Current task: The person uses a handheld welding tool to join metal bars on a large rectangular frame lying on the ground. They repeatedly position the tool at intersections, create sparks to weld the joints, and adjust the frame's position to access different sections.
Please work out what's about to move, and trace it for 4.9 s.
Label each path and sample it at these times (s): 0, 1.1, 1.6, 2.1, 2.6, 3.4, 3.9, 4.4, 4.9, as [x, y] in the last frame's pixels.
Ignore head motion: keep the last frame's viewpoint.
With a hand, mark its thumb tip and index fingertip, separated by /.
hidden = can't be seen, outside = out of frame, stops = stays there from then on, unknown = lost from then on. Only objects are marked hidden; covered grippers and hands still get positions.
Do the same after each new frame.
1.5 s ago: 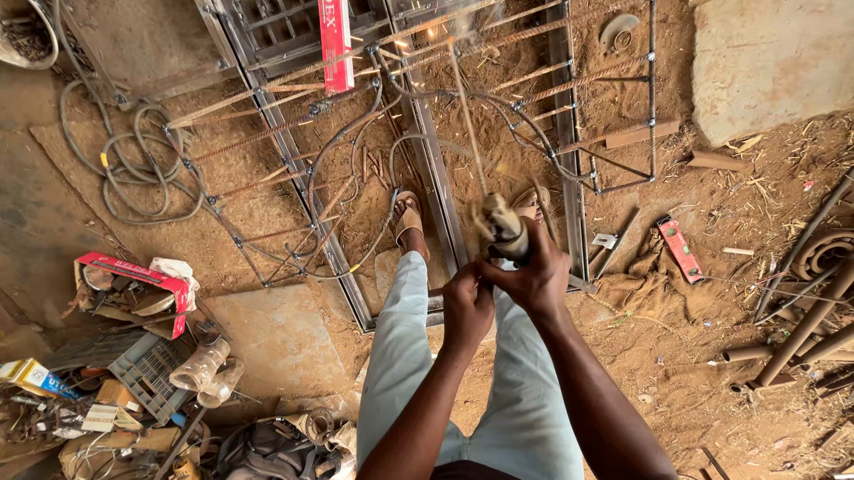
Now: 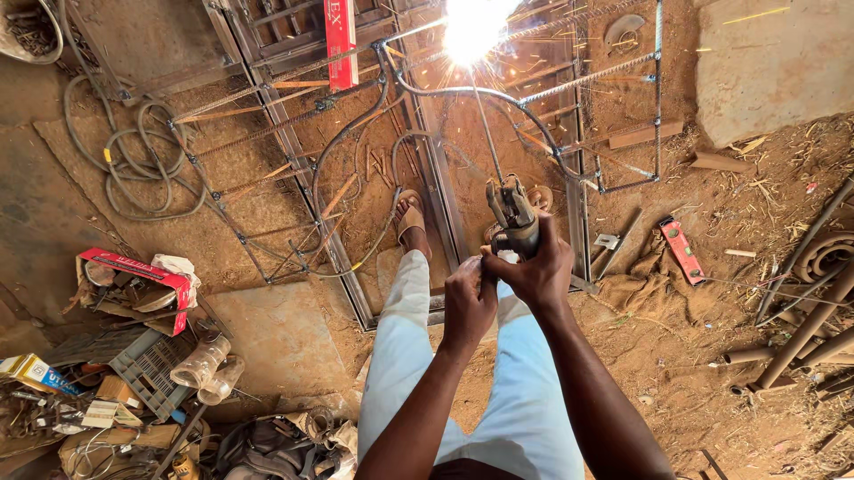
welding electrode holder with rod: [515, 220] [514, 218] [510, 215] [509, 213] [615, 182] [638, 154] [635, 150] stops
left hand: [492, 267]/[493, 264] [490, 266]/[492, 266] [488, 263]/[488, 263] [487, 263]/[488, 261] [554, 223]/[559, 209] [579, 196]/[584, 187] [578, 196]/[581, 191] stops
right hand: [485, 249]/[524, 223] [485, 246]/[520, 213] [483, 245]/[517, 212] [484, 244]/[518, 214] [561, 200]/[608, 185] [588, 172]/[635, 166] [584, 171]/[630, 167] stops

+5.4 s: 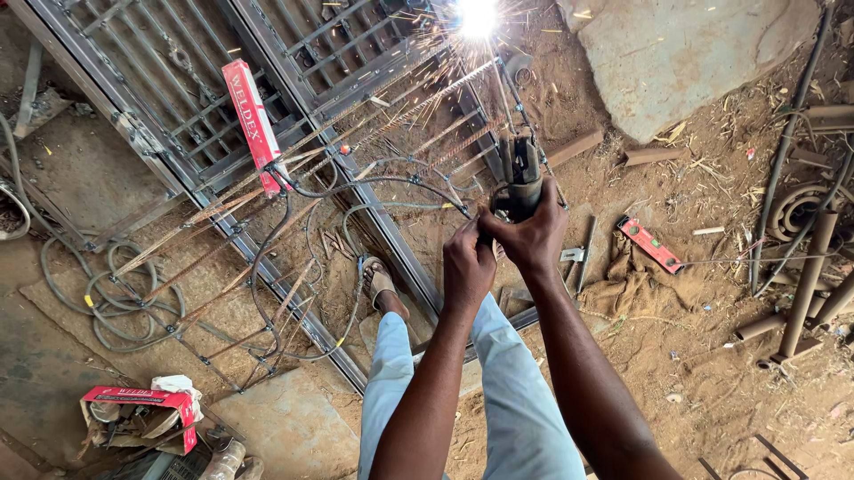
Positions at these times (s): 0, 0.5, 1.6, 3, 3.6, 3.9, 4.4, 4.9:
welding electrode holder with rod: [523, 179] [547, 197] [529, 214] [533, 212] [536, 206] [539, 207] [550, 194] [543, 195]
left hand: [480, 237]/[486, 222] [495, 246]/[502, 227] [490, 266]/[496, 254] [490, 263]/[498, 251] [489, 260]/[496, 245] [493, 262]/[500, 243] [497, 251]/[503, 233] [499, 248]/[501, 226]
right hand: [484, 208]/[523, 189] [499, 221]/[544, 197] [496, 240]/[533, 222] [497, 238]/[534, 221] [498, 232]/[534, 212] [500, 238]/[534, 217] [506, 226]/[544, 204] [504, 227]/[541, 202]

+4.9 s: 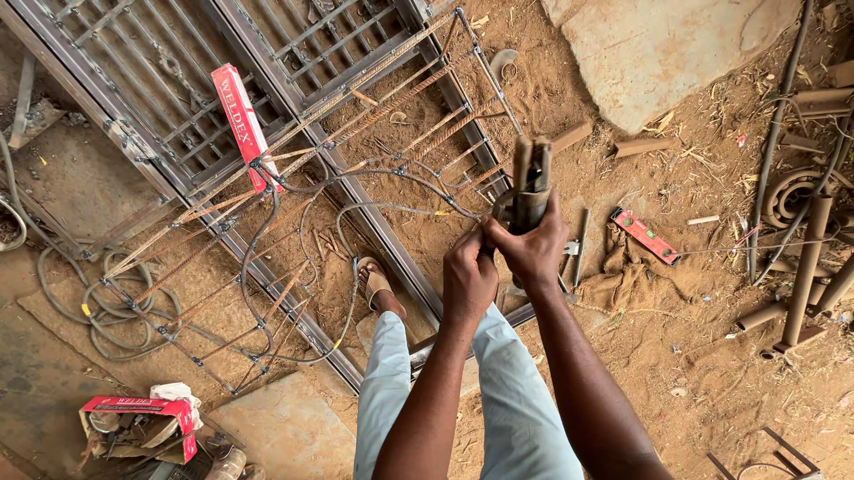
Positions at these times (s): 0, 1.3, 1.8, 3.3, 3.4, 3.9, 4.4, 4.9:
welding electrode holder with rod: [530, 187] [525, 182] [524, 183] [428, 343] [420, 335] [399, 257] [387, 226] [388, 225]
left hand: [487, 239]/[490, 218] [480, 241]/[482, 222] [480, 240]/[482, 223] [442, 366]/[445, 354] [441, 356]/[445, 348] [407, 276]/[411, 267] [397, 255]/[388, 231] [412, 233]/[401, 217]
right hand: [493, 220]/[529, 194] [481, 213]/[520, 192] [482, 215]/[520, 193] [428, 371]/[434, 332] [428, 362]/[429, 326] [397, 284]/[406, 256] [399, 256]/[403, 231] [403, 255]/[399, 224]

